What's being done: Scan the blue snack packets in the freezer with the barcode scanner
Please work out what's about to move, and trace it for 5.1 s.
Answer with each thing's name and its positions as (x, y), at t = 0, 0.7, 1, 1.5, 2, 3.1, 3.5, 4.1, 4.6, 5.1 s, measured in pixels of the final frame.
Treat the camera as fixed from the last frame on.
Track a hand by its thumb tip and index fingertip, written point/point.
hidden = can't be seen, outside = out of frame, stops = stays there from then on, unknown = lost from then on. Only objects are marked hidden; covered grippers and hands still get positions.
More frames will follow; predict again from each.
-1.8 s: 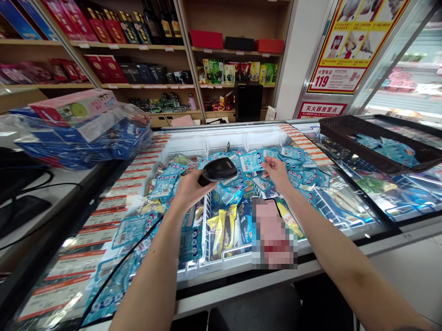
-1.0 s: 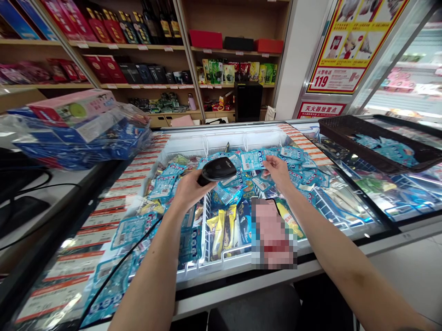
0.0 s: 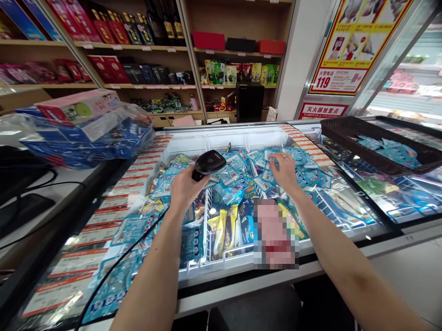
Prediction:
black barcode scanner: (209, 163) (207, 163) (209, 163) (209, 164) (210, 164) (221, 171) (223, 171) (223, 171) (219, 169) (218, 167)
blue snack packet: (229, 175) (229, 175) (234, 176) (238, 176) (244, 166) (259, 155) (259, 155) (259, 156) (273, 151) (290, 150)
left hand: (210, 175)/(202, 174) (208, 175)/(200, 175) (209, 175)/(201, 176) (210, 176)/(202, 176) (210, 176)/(201, 178) (220, 184)/(215, 178) (220, 185)/(216, 181) (221, 184)/(215, 181) (219, 180)/(211, 179) (218, 180)/(210, 179)
right hand: (273, 161)/(270, 158) (244, 180)/(233, 178) (238, 177)/(244, 178) (243, 177)/(243, 169) (248, 170)/(249, 162) (258, 164)/(264, 165) (258, 164)/(263, 165) (258, 164)/(263, 165) (275, 155)/(281, 151) (294, 155)/(303, 150)

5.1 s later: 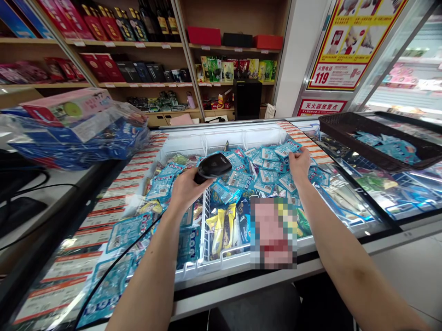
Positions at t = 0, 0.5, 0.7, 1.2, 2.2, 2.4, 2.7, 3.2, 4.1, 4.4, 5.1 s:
black barcode scanner: (213, 166) (213, 166) (213, 166) (213, 167) (215, 169) (217, 169) (220, 172) (221, 173) (215, 168) (211, 166) (209, 165)
blue snack packet: (239, 179) (239, 179) (239, 179) (240, 175) (250, 165) (250, 165) (252, 163) (255, 160) (257, 158) (269, 159) (265, 158)
right hand: (292, 153)/(301, 147) (258, 164)/(260, 162) (245, 185)/(250, 174) (245, 184)/(248, 170) (260, 159)/(259, 159) (261, 159)/(260, 159) (263, 158)/(263, 157) (264, 158)/(264, 157) (268, 155)/(267, 155) (283, 151)/(279, 151) (277, 156)/(275, 153)

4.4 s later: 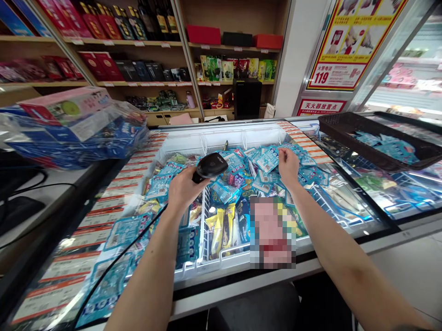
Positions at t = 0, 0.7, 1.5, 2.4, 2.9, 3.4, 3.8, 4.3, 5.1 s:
black barcode scanner: (211, 165) (209, 165) (208, 164) (218, 169) (229, 165) (233, 165) (231, 167) (232, 168) (227, 165)
blue snack packet: (235, 162) (235, 162) (235, 162) (253, 158) (252, 159) (253, 156) (254, 157) (253, 157) (271, 151)
left hand: (209, 179)/(202, 176) (208, 178)/(201, 172) (205, 177)/(199, 176) (214, 180)/(208, 176) (226, 177)/(219, 173) (230, 176)/(223, 172) (226, 178)/(220, 174) (226, 179)/(221, 174) (222, 177)/(216, 173)
right hand: (282, 151)/(278, 151) (276, 156)/(275, 153) (228, 175)/(241, 163) (262, 160)/(262, 158) (260, 160)/(261, 158) (263, 158)/(264, 156) (263, 158)/(263, 155) (263, 158)/(264, 156) (282, 150)/(283, 144)

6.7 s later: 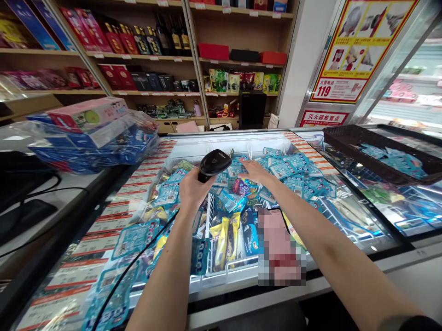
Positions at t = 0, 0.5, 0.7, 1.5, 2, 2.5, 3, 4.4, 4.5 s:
black barcode scanner: (215, 163) (222, 168) (229, 172) (236, 176) (237, 177) (236, 177) (234, 175) (202, 163) (204, 163)
blue snack packet: (237, 167) (252, 164) (261, 168) (259, 168) (260, 167) (262, 166) (276, 161) (272, 163) (272, 163)
left hand: (215, 175)/(208, 174) (222, 181)/(215, 179) (228, 183)/(221, 180) (233, 187)/(226, 183) (233, 188)/(226, 186) (232, 188)/(225, 185) (231, 186)/(224, 183) (205, 174)/(197, 177) (207, 174)/(199, 176)
right hand: (239, 176)/(239, 162) (258, 167)/(259, 160) (264, 169)/(269, 159) (266, 168)/(268, 161) (267, 168)/(269, 160) (269, 165)/(272, 156) (275, 167)/(283, 157) (236, 172)/(237, 174) (237, 172)/(237, 166)

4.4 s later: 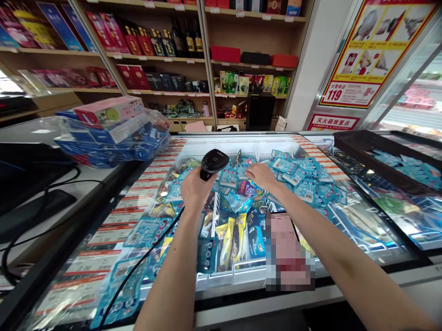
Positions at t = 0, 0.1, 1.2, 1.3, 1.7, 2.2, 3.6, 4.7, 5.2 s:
black barcode scanner: (214, 162) (216, 162) (245, 174) (246, 175) (247, 176) (249, 177) (230, 163) (210, 159) (222, 162)
blue snack packet: (242, 171) (244, 171) (274, 167) (275, 167) (273, 167) (273, 168) (306, 162) (302, 164) hidden
blue snack packet: hidden hidden hidden hidden hidden hidden (235, 179) (232, 177) (270, 167)
left hand: (216, 173)/(208, 175) (218, 173)/(210, 175) (243, 185)/(235, 182) (244, 185)/(235, 182) (245, 186)/(237, 183) (244, 188)/(238, 183) (231, 176)/(222, 173) (214, 170)/(205, 172) (225, 174)/(216, 175)
right hand: (245, 173)/(245, 174) (247, 173)/(246, 167) (280, 167)/(279, 165) (281, 166)/(280, 166) (279, 169)/(281, 165) (279, 170)/(283, 167) (312, 165)/(318, 160) (230, 182)/(238, 170) (274, 165)/(281, 166)

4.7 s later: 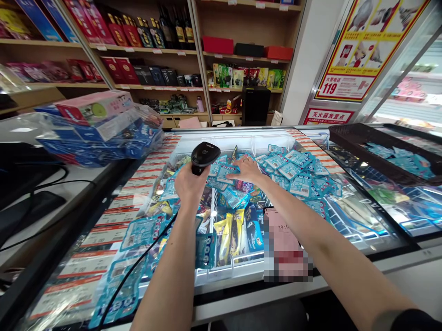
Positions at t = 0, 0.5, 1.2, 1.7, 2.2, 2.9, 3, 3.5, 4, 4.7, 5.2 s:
black barcode scanner: (205, 155) (218, 158) (246, 172) (247, 172) (240, 168) (213, 156) (212, 156) (199, 153) (197, 154) (213, 159) (235, 165)
blue snack packet: (228, 173) (266, 162) (278, 162) (277, 161) (285, 157) (291, 156) (291, 156) (288, 157) (288, 157) (288, 157) hidden
blue snack packet: hidden hidden (218, 166) (218, 166) (218, 166) (218, 166) (218, 166) (218, 166) (219, 168) (241, 171) (279, 161)
left hand: (209, 167)/(201, 169) (221, 170)/(212, 171) (244, 183)/(236, 179) (244, 184)/(237, 180) (237, 180)/(229, 177) (217, 168)/(207, 170) (215, 168)/(206, 170) (205, 164)/(196, 166) (202, 164)/(194, 167) (217, 170)/(208, 171) (235, 177)/(227, 176)
right hand: (227, 178)/(234, 166) (270, 160)/(278, 161) (284, 161)/(291, 164) (282, 161)/(289, 164) (290, 158)/(296, 154) (296, 162)/(297, 160) (296, 161)/(297, 158) (251, 171)/(246, 167) (218, 188)/(215, 175) (242, 178)/(243, 163) (286, 160)/(289, 164)

